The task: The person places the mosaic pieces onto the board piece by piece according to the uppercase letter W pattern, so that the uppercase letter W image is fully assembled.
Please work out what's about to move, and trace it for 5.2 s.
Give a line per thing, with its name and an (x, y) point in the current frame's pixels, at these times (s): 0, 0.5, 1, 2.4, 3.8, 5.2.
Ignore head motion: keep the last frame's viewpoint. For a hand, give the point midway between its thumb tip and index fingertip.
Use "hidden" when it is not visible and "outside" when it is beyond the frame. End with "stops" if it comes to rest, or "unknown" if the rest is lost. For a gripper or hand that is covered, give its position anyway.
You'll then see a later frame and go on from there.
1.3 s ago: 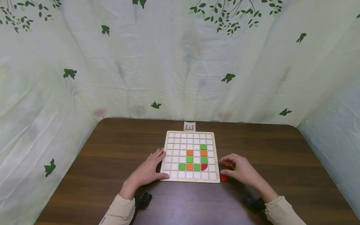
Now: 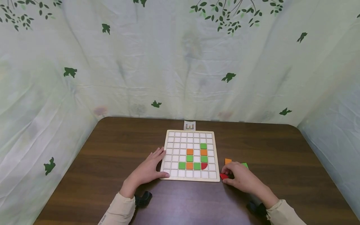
red quarter-circle tile: (224, 176) (223, 172) (205, 167) (175, 164) stops
right hand: (217, 178) (216, 174) (199, 169) (169, 165) (165, 166) (169, 165)

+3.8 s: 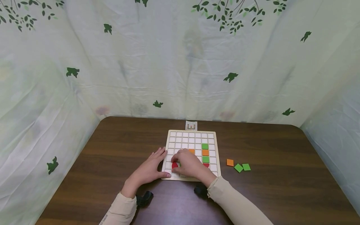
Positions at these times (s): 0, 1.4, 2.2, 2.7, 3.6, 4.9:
right hand: (167, 166) (171, 165) (190, 158) (213, 156) (239, 162) (241, 167)

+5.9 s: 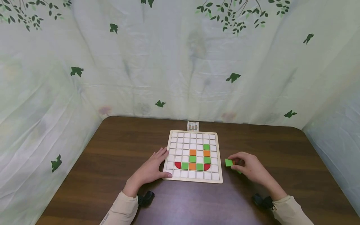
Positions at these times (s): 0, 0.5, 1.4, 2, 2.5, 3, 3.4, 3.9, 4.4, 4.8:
green square tile: (229, 162) (216, 163) (198, 159) (190, 158) (184, 158) (181, 158) stops
right hand: (224, 163) (211, 164) (193, 160) (184, 158) (179, 160) (175, 158) (174, 158) (173, 158) (183, 153) (198, 150)

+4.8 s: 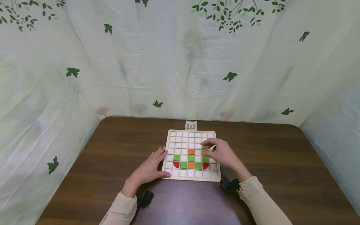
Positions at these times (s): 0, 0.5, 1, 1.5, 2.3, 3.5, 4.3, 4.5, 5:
orange square tile: (230, 162) (230, 162) (230, 162) (230, 162) (230, 162) (225, 157) (207, 152) (202, 151) (191, 152)
right hand: (196, 149) (215, 151) (226, 156) (226, 161) (225, 163) (220, 158) (201, 153) (196, 153) (185, 152)

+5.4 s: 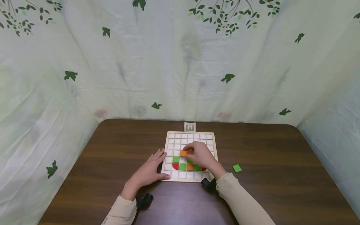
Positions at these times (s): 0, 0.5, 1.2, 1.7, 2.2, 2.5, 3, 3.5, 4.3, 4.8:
right hand: (178, 153) (174, 152) (171, 152) (172, 151) (181, 146) (190, 146) (211, 152) (226, 159) (231, 167) (232, 168)

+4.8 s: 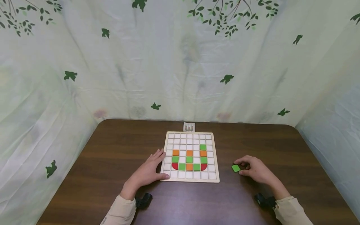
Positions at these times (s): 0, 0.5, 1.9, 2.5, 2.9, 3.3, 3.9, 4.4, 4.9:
green square tile: (236, 168) (235, 168) (217, 155) (207, 152) (201, 151) (194, 149) (186, 147) (180, 147) (179, 147)
right hand: (231, 168) (231, 168) (213, 156) (203, 153) (196, 152) (189, 150) (180, 147) (176, 146) (174, 146)

